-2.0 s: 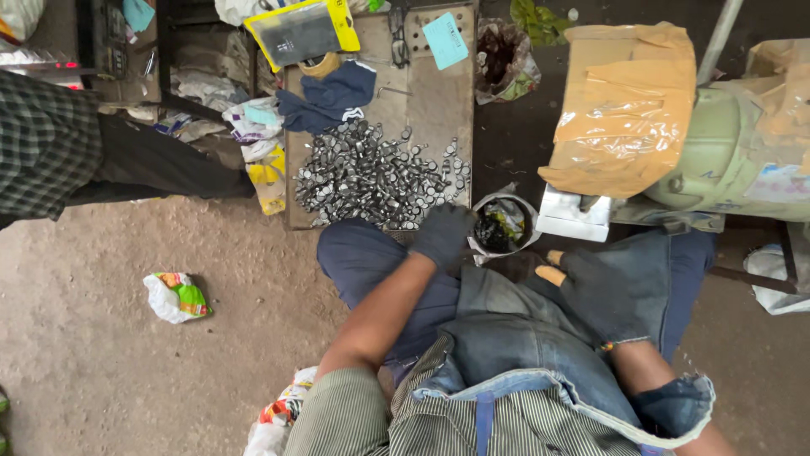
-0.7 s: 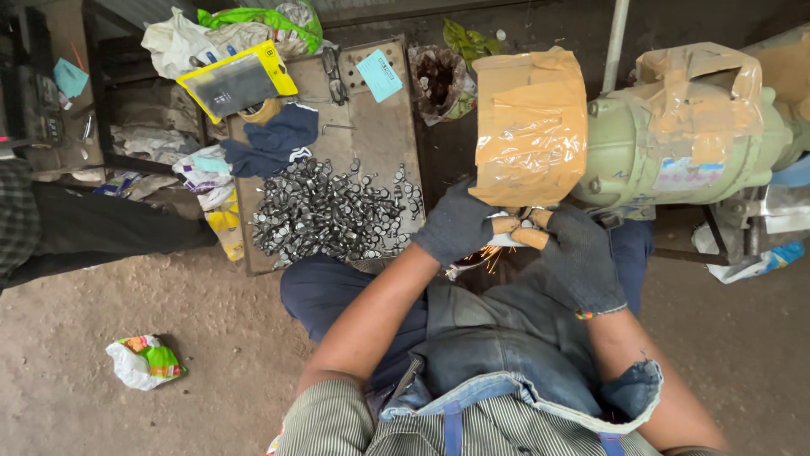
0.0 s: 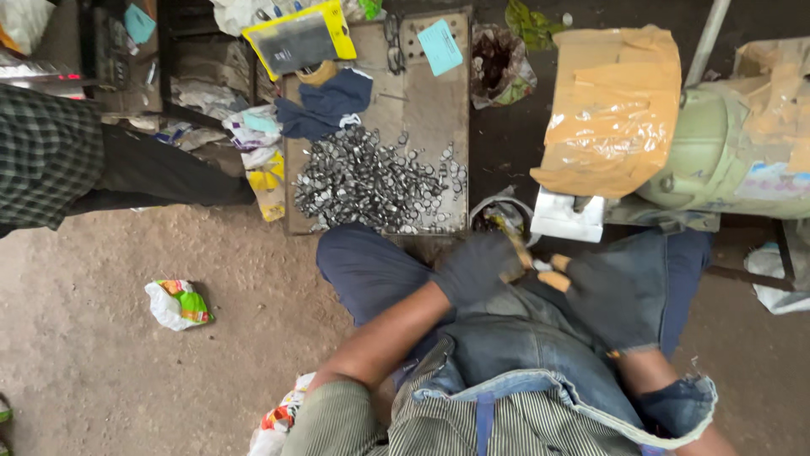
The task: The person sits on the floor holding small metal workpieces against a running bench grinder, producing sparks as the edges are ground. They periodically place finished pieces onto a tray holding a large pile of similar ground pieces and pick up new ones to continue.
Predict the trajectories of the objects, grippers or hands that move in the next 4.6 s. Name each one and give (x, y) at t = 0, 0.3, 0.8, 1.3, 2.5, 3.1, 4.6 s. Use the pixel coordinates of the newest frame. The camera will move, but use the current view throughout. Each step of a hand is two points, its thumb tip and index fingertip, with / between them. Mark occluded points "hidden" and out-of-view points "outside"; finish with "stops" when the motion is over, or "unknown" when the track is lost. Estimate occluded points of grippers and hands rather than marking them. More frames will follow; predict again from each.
small metal workpiece: hidden hidden hidden hidden (565, 274) (574, 215) hidden
left hand: (513, 272)/(527, 253) (462, 213)/(464, 200) (543, 224)/(537, 196) (557, 215)/(558, 202) (555, 279)/(560, 231) (559, 218)/(561, 200) (538, 266)/(549, 237)
right hand: (545, 281)/(556, 260) (541, 282)/(545, 262) (570, 248)/(578, 229) (576, 218)/(583, 199) (553, 290)/(559, 256) (569, 231)/(575, 204) (544, 305)/(540, 270)

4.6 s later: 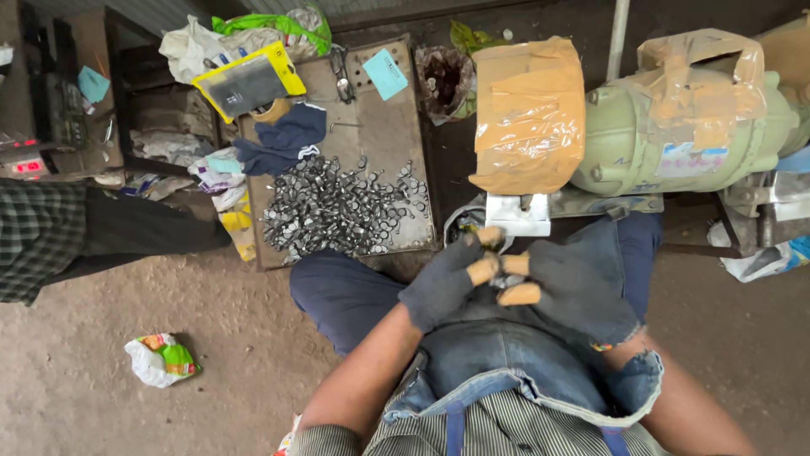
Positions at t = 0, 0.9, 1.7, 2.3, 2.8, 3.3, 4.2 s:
small metal workpiece: (504, 280) (524, 216) hidden hidden hidden hidden hidden
left hand: (496, 265)/(504, 237) (509, 227)/(507, 211) (459, 229)/(454, 212) (515, 215)/(521, 201) (515, 246)/(514, 217) (422, 225)/(440, 206) (514, 262)/(499, 215)
right hand: (505, 302)/(498, 269) (522, 235)/(534, 214) (498, 286)/(505, 244) (531, 222)/(534, 206) unknown

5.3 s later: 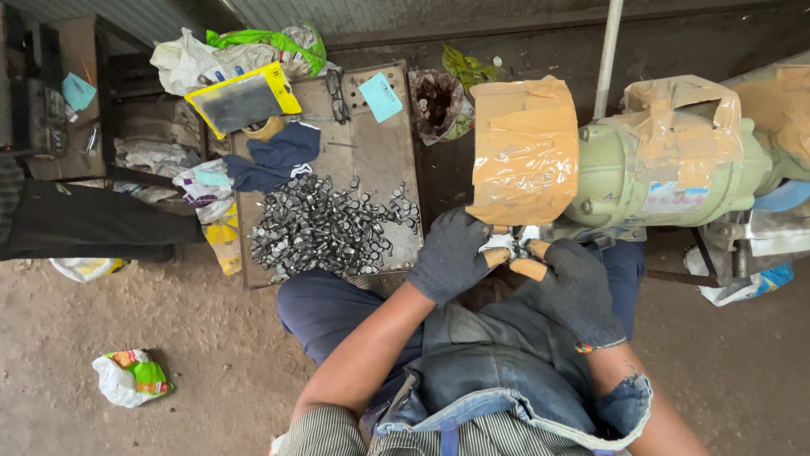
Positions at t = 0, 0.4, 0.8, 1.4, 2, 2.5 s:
left hand: (504, 256)/(497, 230) (508, 250)/(506, 221) (508, 248)/(509, 218) (503, 257)/(501, 240) (402, 242)/(408, 233) (498, 268)/(484, 244)
right hand: (520, 269)/(530, 249) (520, 266)/(529, 245) (519, 264)/(531, 239) (523, 256)/(524, 241) (496, 306)/(502, 289) (518, 279)/(528, 256)

